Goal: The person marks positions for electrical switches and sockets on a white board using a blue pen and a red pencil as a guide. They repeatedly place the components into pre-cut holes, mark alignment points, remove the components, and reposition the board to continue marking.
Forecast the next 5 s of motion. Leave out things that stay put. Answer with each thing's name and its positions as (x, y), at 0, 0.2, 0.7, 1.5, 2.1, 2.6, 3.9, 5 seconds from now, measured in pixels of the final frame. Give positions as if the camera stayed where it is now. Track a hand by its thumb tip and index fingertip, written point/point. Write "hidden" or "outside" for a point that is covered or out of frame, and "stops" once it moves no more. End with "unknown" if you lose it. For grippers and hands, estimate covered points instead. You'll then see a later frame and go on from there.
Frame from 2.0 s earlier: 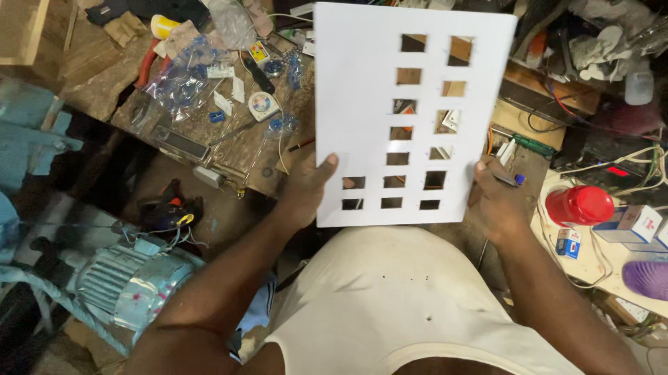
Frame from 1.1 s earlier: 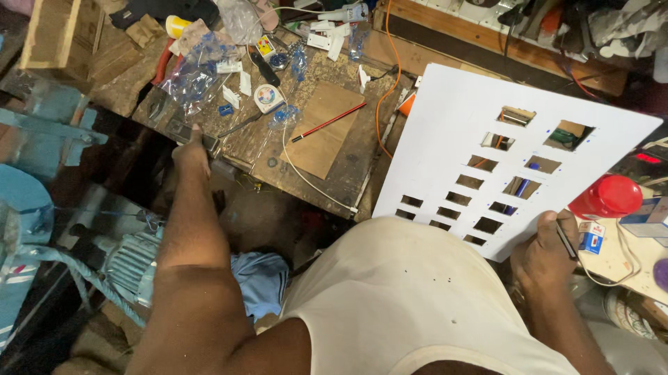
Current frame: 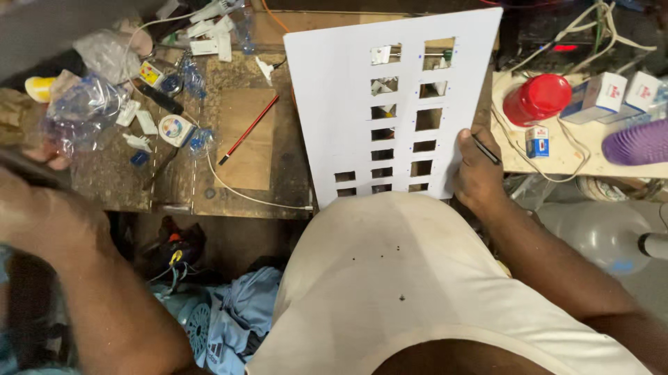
white board with rectangular cut-outs: (391, 106) (388, 107) (380, 109) stops
metal try square: (26, 94) (233, 53) (391, 64) (387, 67) (415, 72) (418, 73) (415, 79) (413, 80)
black pencil: (484, 149) (482, 148) (484, 154) (477, 156) (478, 159) (480, 159) (443, 181) (422, 184)
left hand: outside/(27, 154) (148, 70)/(160, 75) (347, 16)/(332, 25) (344, 23)/(344, 9) (379, 14)/(358, 21) (384, 12)/(367, 21) (375, 18)/(363, 27) (377, 25)/(362, 26)
right hand: (463, 126)/(455, 126) (460, 119)/(451, 119) (465, 120)/(451, 119) (461, 133)/(450, 132) (461, 136)/(452, 133) (464, 136)/(452, 132) (423, 178)/(418, 169) (407, 178)/(404, 170)

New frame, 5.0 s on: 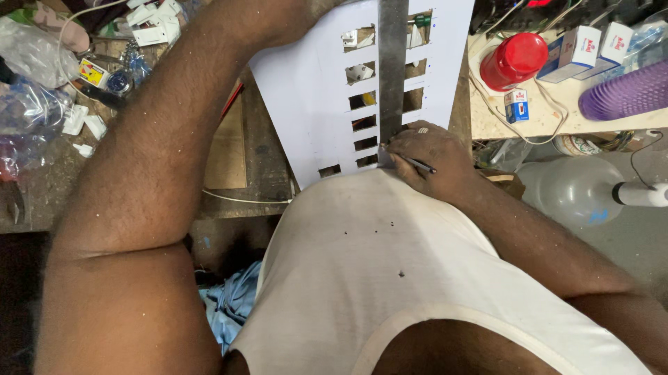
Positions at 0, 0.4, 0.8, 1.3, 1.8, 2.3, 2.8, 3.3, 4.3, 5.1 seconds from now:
white board with rectangular cut-outs: (360, 85) (361, 85) (364, 83) (363, 83) (363, 84) (356, 85) (357, 98) (356, 117) (341, 149) (331, 158)
metal try square: (392, 50) (394, 46) (396, 42) (394, 41) (390, 41) outside (196, 94) (332, 157) (342, 185) (342, 193)
black pencil: (411, 160) (415, 141) (427, 75) (418, 130) (493, 131) (458, 137) (447, 132) (434, 145) (406, 174) (392, 188)
left hand: outside outside outside outside outside outside (226, 146)/(190, 137) (330, 216)/(336, 192) (346, 233)/(357, 204) (323, 240)/(352, 209)
right hand: (394, 156)/(391, 147) (395, 135)/(391, 124) (400, 64)/(401, 53) (399, 129)/(394, 115) (464, 119)/(462, 104) (433, 116)/(429, 109) (428, 117)/(430, 107) (417, 134)/(423, 114) (393, 173)/(393, 155) (383, 183)/(376, 169)

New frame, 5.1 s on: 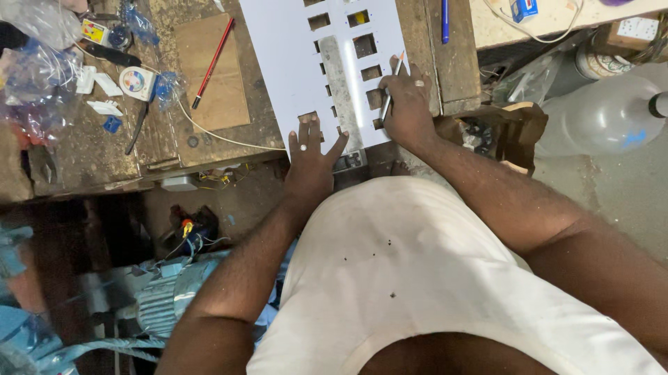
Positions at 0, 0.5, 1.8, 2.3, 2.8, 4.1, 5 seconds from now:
metal try square: (341, 106) (341, 105) (340, 105) (339, 104) (338, 103) (122, 83) (76, 106)
black pencil: (391, 89) (392, 88) (384, 90) (373, 97) (371, 92) (393, 110) (393, 111)
left hand: (328, 160)/(353, 123) (323, 159)/(352, 122) (323, 159)/(352, 123) (329, 158)/(352, 122) (338, 158)/(351, 121) (193, 108)/(137, 72) (144, 127)/(111, 94)
right hand: (381, 85)/(371, 69) (381, 89)/(371, 71) (359, 82)/(354, 72) (351, 92)/(349, 83) (352, 90)/(348, 86) (370, 127)/(364, 99) (369, 127)/(363, 101)

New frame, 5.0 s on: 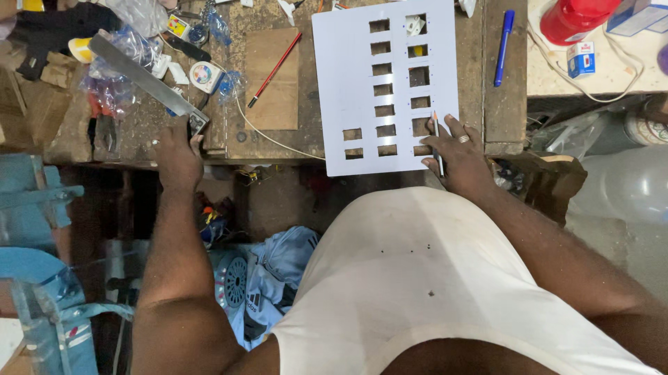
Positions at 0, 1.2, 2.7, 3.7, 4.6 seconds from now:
white board with rectangular cut-outs: (386, 89) (380, 88) (267, 67) (299, 56) (292, 42)
metal try square: (159, 92) (112, 94) hidden (110, 50) (110, 50)
black pencil: (438, 144) (435, 146) (468, 58) (458, 57) (458, 57)
left hand: (208, 119)/(188, 86) (172, 101)/(148, 80) (183, 143)/(185, 116) (158, 37)/(182, 34) (171, 19)/(194, 24)
right hand: (410, 154)/(409, 129) (410, 158)/(410, 133) (475, 56)/(461, 28) outside outside

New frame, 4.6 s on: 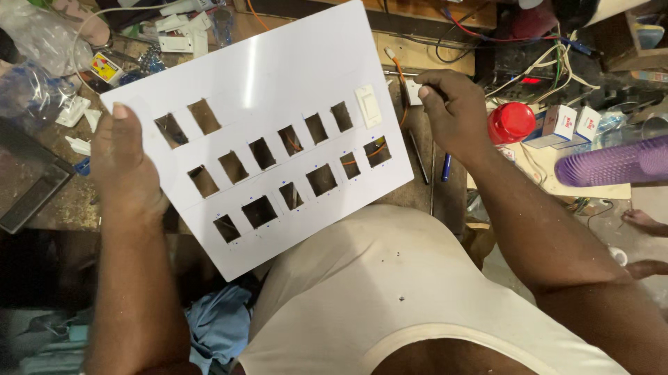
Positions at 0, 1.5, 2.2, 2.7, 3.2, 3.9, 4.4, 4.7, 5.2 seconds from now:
white board with rectangular cut-outs: (265, 138) (243, 157) (256, 153) (254, 155) (255, 161) (240, 173) (237, 172) (248, 164) (250, 164)
white rocker switch: (368, 106) (344, 117) (345, 115) (345, 113) (343, 111) (320, 120) (321, 119) (324, 119) (329, 119)
white rocker switch: hidden (394, 71) (323, 122) (322, 127) (319, 127) (298, 137) (300, 133) (311, 130) (312, 130)
white rocker switch: hidden hidden hidden hidden hidden hidden (367, 63) (335, 115) (291, 146)
left hand: (117, 109)/(145, 104) (85, 155)/(114, 136) (107, 141)/(137, 131) (105, 146)/(135, 132) (106, 153)/(132, 135) (84, 181)/(113, 159) (87, 173)/(124, 157) (99, 154)/(131, 138) (99, 154)/(130, 136)
right hand: (421, 91)/(418, 80) (381, 90)/(389, 57) (311, 147)/(323, 110) (385, 65)/(385, 47) (366, 115)/(364, 101) (315, 75)/(306, 58) (350, 52)/(345, 44) (335, 130)/(327, 104) (304, 161)/(275, 140)

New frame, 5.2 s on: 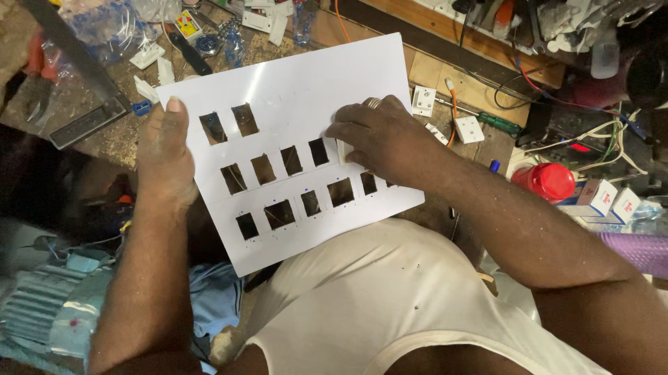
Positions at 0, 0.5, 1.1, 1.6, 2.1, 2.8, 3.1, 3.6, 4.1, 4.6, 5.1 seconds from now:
white board with rectangular cut-outs: (299, 151) (297, 153) (299, 151) (280, 148) (335, 142) (446, 141) (439, 156) (421, 146) (417, 147) (419, 151) (422, 151)
white rocker switch: (386, 130) (391, 131) (392, 130) (373, 120) (420, 122) (526, 157) (520, 171) (501, 163) stops
white rocker switch: (366, 137) (366, 138) (367, 137) (348, 130) (395, 126) (501, 152) (493, 165) (474, 157) stops
white rocker switch: (343, 146) (342, 145) (344, 144) (325, 138) (371, 130) (477, 146) (469, 159) (449, 151) (444, 153) stops
white rocker switch: hidden hidden hidden hidden hidden (268, 6) (269, 2) (403, 127) (425, 149) (427, 143) (420, 149)
left hand: (173, 101)/(200, 94) (171, 104)/(198, 99) (177, 101)/(203, 96) (153, 110)/(178, 103) (201, 93)/(222, 100) (289, 18)/outside (296, 14)/outside (413, 141)/(405, 119) (435, 158)/(427, 128) (443, 159)/(429, 125) (273, 20)/(271, 2)
right hand: (351, 163)/(330, 135) (407, 126)/(412, 99) (412, 165)/(408, 152) (402, 171)/(394, 160) (446, 158)/(428, 160) (538, 200)/(515, 197) (527, 217)/(506, 210) (509, 205)/(487, 202) (506, 211)/(486, 211) (503, 213)/(480, 204) (503, 212)/(484, 199)

